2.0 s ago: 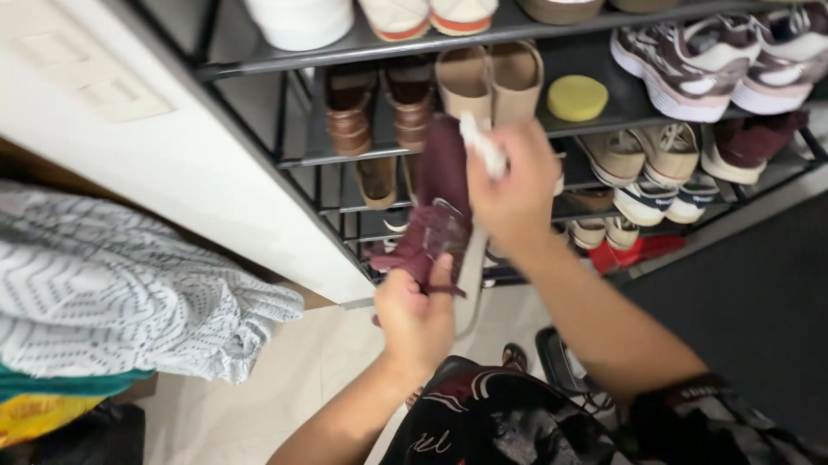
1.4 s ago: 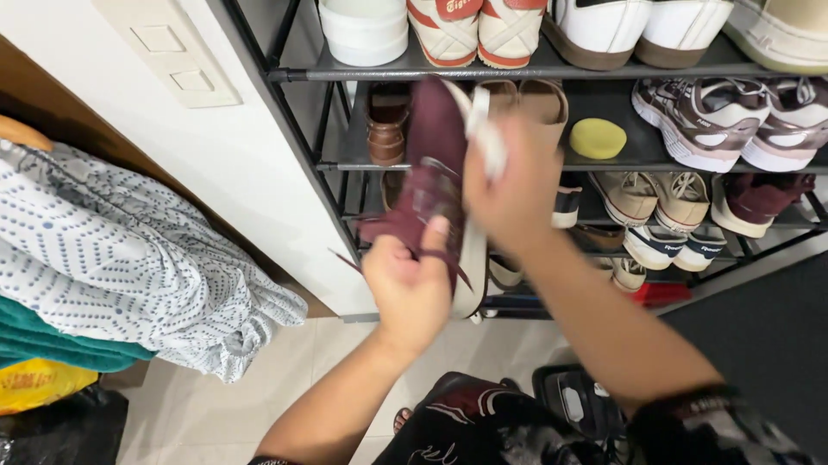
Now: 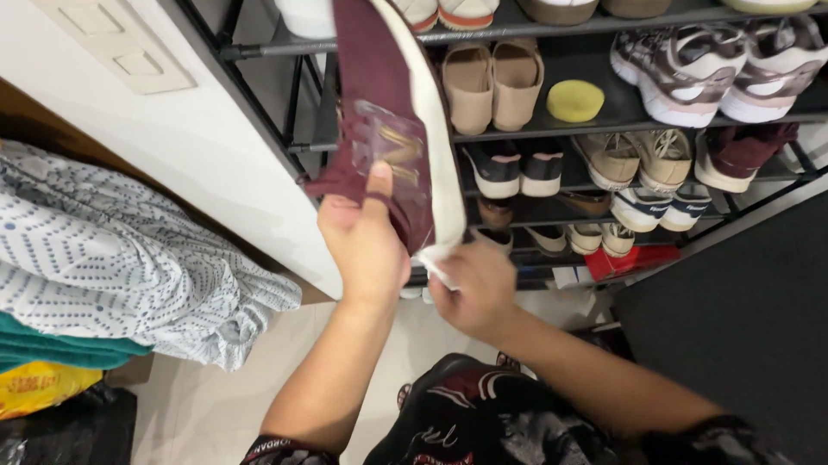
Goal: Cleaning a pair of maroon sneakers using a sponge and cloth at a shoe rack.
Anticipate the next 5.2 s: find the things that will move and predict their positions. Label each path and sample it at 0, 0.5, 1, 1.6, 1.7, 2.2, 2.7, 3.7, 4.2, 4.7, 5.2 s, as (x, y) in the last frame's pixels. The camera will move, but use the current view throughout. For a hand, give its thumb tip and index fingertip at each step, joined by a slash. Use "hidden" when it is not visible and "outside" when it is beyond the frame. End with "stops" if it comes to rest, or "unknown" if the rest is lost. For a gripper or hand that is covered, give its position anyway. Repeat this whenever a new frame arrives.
maroon sneaker with white sole: (392, 129) (454, 181) (525, 201) (439, 290) (430, 292) (436, 246) (392, 217) (365, 200) (362, 189) (373, 198) (410, 227)
crumpled white wipe: (437, 266) hidden hidden (502, 243) (489, 249) (451, 163) hidden hidden (436, 242) (473, 215) (471, 150)
left hand: (378, 172)/(378, 175) (413, 204)/(429, 184) (356, 259)/(408, 245) (321, 214)/(327, 210) (392, 236)/(397, 230) (398, 236)/(417, 208) (419, 233)/(411, 252) (393, 210)/(388, 221) (379, 197)/(370, 228) (345, 180)/(360, 191) (415, 252)/(418, 227)
right hand: (443, 265)/(447, 246) (486, 231)/(492, 169) (525, 313)/(570, 202) (474, 304)/(480, 275) (465, 307)/(469, 278) (475, 218)/(450, 174) (407, 181)/(403, 167) (411, 187)/(389, 157) (455, 260)/(433, 232) (462, 244)/(465, 205) (466, 162)/(461, 147)

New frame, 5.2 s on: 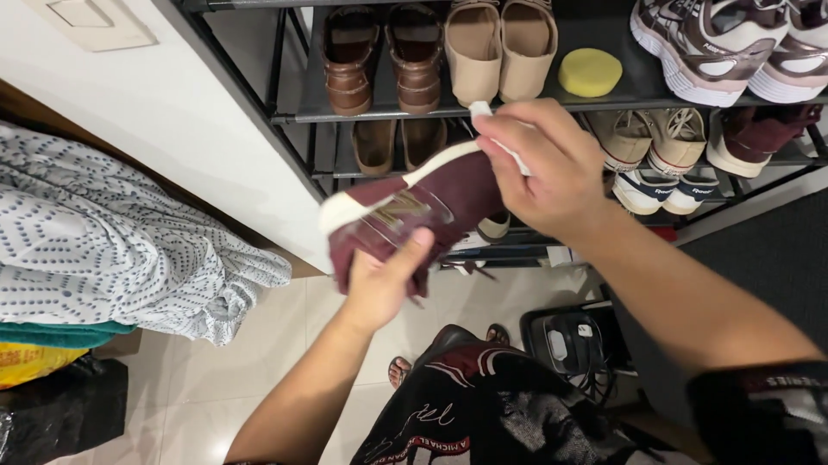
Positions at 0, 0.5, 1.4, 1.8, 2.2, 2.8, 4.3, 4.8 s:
maroon sneaker with white sole: (417, 211) (435, 169) (419, 184) (425, 152) (413, 132) (357, 224) (394, 109) (349, 106)
crumpled white wipe: (492, 127) (475, 101) (444, 46) (459, 78) (470, 139) (451, 146) (475, 127) (434, 115)
left hand: (422, 238)/(424, 210) (379, 184)/(429, 166) (377, 197)/(419, 153) (338, 174)/(399, 139) (313, 166)/(391, 123) (452, 276)/(431, 212) (301, 176)/(353, 94) (261, 187)/(311, 105)
right hand: (484, 140)/(482, 123) (486, 140)/(481, 105) (479, 87)/(449, 50) (498, 113)/(480, 72) (488, 168)/(482, 138) (465, 167)/(456, 135) (446, 165)/(465, 156) (420, 160)/(431, 152)

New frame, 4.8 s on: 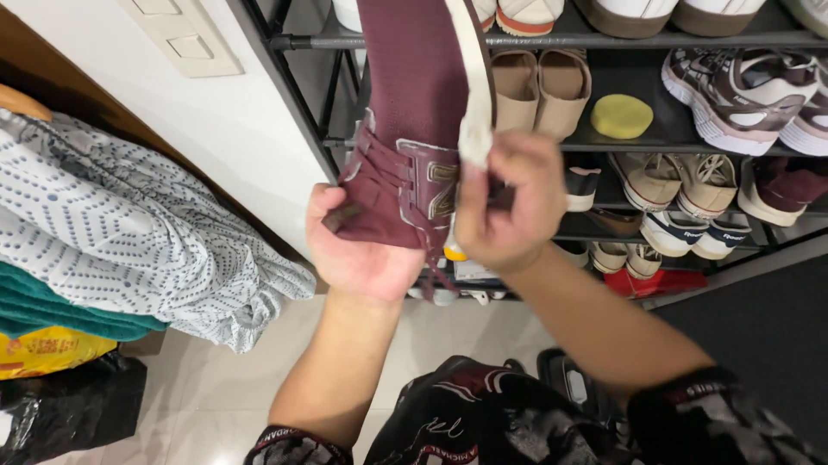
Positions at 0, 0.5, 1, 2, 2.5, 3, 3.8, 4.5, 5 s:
maroon sneaker with white sole: (417, 129) (432, 159) (406, 235) (427, 256) (496, 236) (602, 238) (646, 174) (642, 201) (655, 196)
crumpled white wipe: (476, 142) (514, 123) (505, 122) (578, 185) (654, 88) (671, 96) stops
left hand: (334, 194)/(384, 126) (353, 217)/(416, 152) (459, 307)/(459, 234) (454, 307)/(456, 284) (527, 279)/(504, 281) (568, 272)/(565, 263) (637, 206)/(611, 204) (614, 241)/(602, 234) (681, 214)/(669, 200)
right hand: (472, 180)/(485, 174) (507, 134)/(521, 131) (532, 120)/(523, 108) (603, 181)/(601, 171) (665, 101)/(672, 89) (615, 281)/(575, 202) (694, 279)/(718, 191) (655, 235)/(661, 209) (672, 213)/(672, 195)

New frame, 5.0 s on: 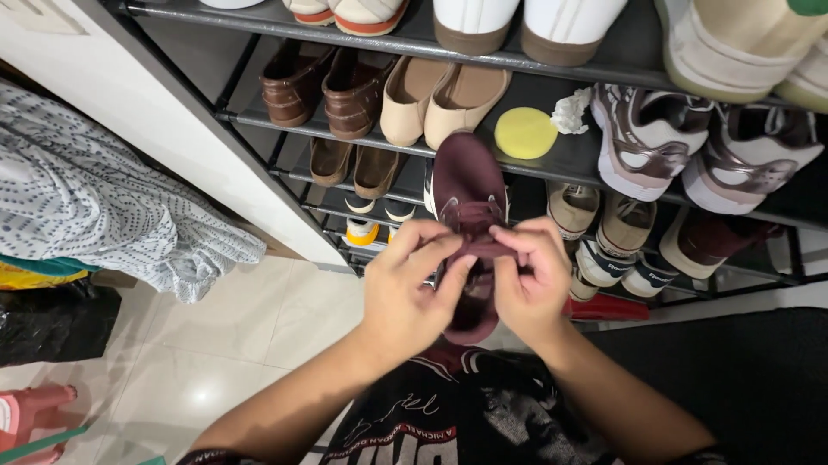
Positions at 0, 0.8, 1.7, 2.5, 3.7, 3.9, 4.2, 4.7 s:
maroon sneaker with white sole: (468, 232) (494, 175) (471, 174) (490, 179) (484, 199) (485, 199) (483, 198) (485, 186)
left hand: (469, 260)/(459, 242) (411, 97)/(397, 131) (451, 192)/(453, 141) (454, 189)/(442, 160) (467, 203)/(444, 178) (467, 205)/(451, 183) (462, 199)/(451, 177) (468, 189)/(440, 155)
right hand: (505, 249)/(498, 232) (542, 172)/(552, 157) (499, 195)/(520, 171) (502, 229)/(522, 203) (464, 122)/(450, 122) (418, 146)/(413, 128) (351, 152)/(351, 116) (478, 178)/(484, 155)

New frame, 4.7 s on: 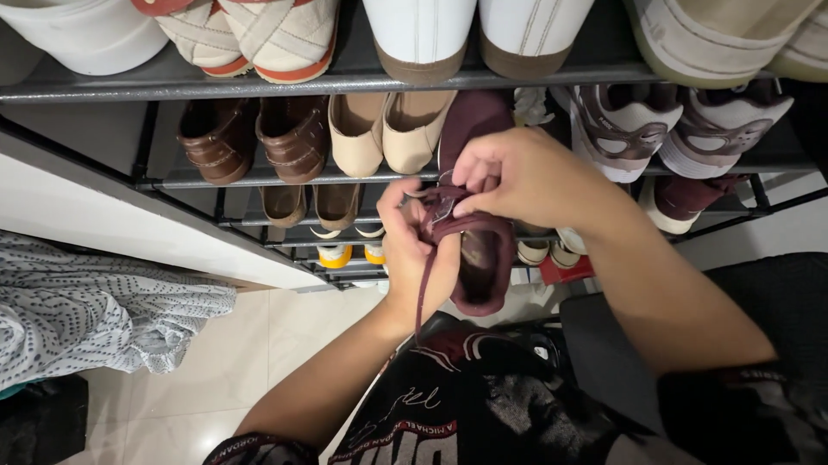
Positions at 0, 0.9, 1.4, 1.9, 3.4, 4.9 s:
maroon sneaker with white sole: (472, 213) (481, 216) (480, 203) (496, 178) (490, 197) (504, 191)
left hand: (453, 217)/(416, 187) (476, 240)/(444, 227) (445, 110)/(440, 116) (315, 85)/(329, 112) (503, 139)/(502, 144) (478, 132)/(478, 165)
right hand: (463, 207)/(465, 180) (470, 189)/(458, 186) (498, 143)/(480, 157) (502, 97)/(498, 109) (516, 143)/(518, 134) (536, 168)/(536, 150)

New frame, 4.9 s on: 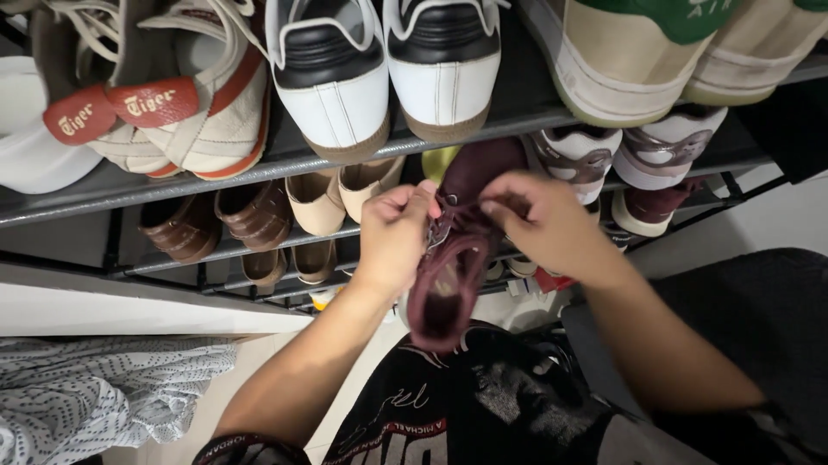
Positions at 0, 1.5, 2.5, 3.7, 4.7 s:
maroon sneaker with white sole: (462, 239) (453, 255) (456, 257) (452, 247) (527, 369)
left hand: (428, 186)/(434, 217) (431, 167)/(428, 164) (438, 204)/(438, 206) (402, 241)/(404, 241) (499, 382)/(493, 345)
right hand: (489, 212)/(487, 195) (443, 199)/(435, 206) (452, 207)/(447, 205) (505, 234)/(503, 227) outside/(595, 380)

